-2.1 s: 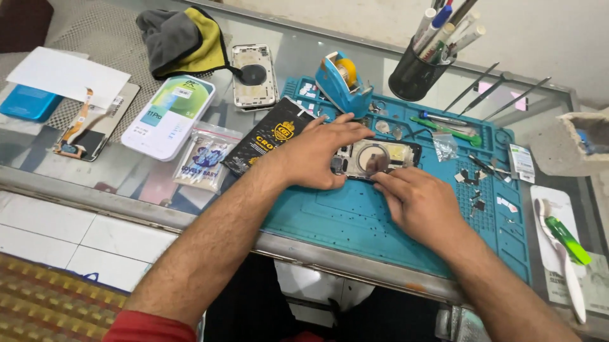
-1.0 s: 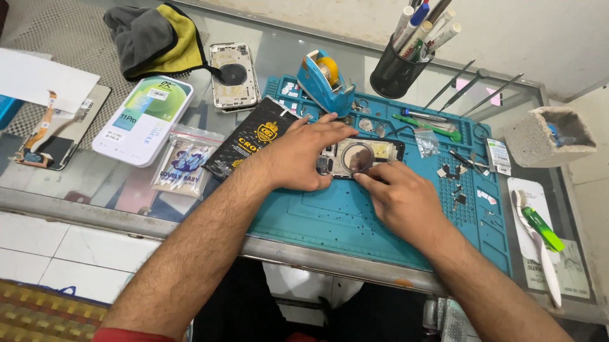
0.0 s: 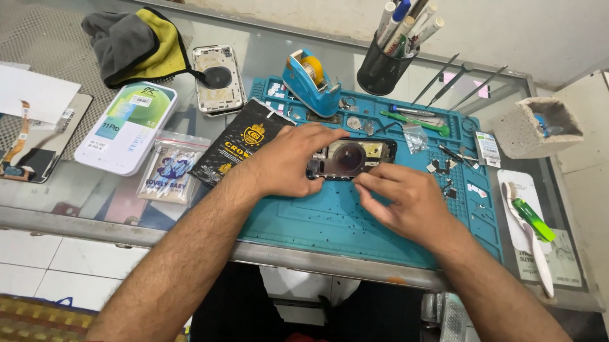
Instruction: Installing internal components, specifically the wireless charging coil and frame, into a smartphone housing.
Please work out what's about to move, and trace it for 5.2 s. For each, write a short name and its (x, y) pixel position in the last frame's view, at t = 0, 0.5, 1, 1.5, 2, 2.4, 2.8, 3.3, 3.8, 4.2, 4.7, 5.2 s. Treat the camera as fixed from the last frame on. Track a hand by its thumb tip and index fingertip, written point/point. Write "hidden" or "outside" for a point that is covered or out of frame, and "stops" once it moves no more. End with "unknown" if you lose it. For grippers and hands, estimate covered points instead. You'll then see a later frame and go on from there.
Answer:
left hand: (320, 183)/(346, 131) (319, 181)/(342, 129) (320, 181)/(342, 131) (319, 180)/(341, 130) (320, 180)/(341, 129) (319, 180)/(341, 129) (319, 180)/(342, 129) (312, 184)/(339, 128) (312, 178)/(334, 132) (308, 178)/(333, 130) (305, 180)/(339, 132) (304, 181)/(338, 131)
right hand: (358, 186)/(353, 182) (360, 187)/(353, 173) (363, 188)/(351, 180) (359, 183)/(347, 180) (364, 193)/(358, 190) (366, 195)/(353, 191) (364, 198)/(357, 179) (380, 178)/(363, 161) (371, 183)/(362, 174) (372, 185)/(364, 182) (379, 189)/(361, 183) (375, 192)/(357, 186)

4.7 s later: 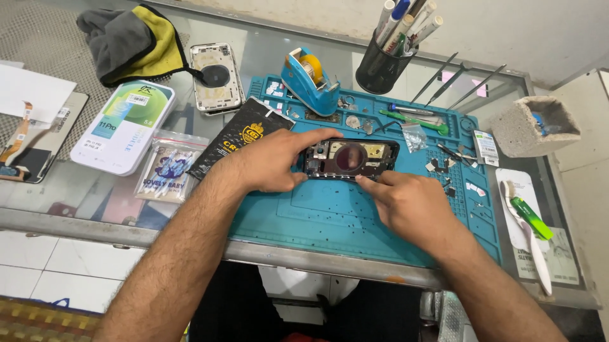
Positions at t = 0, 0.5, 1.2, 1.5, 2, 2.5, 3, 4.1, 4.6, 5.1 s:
right hand: (378, 188)/(360, 182) (374, 191)/(356, 185) (365, 188)/(352, 181) (371, 183)/(356, 180) (360, 182)/(352, 177) (358, 187)/(351, 178) (367, 178)/(357, 169) (365, 188)/(353, 187) (363, 184)/(353, 176) (366, 186)/(353, 179)

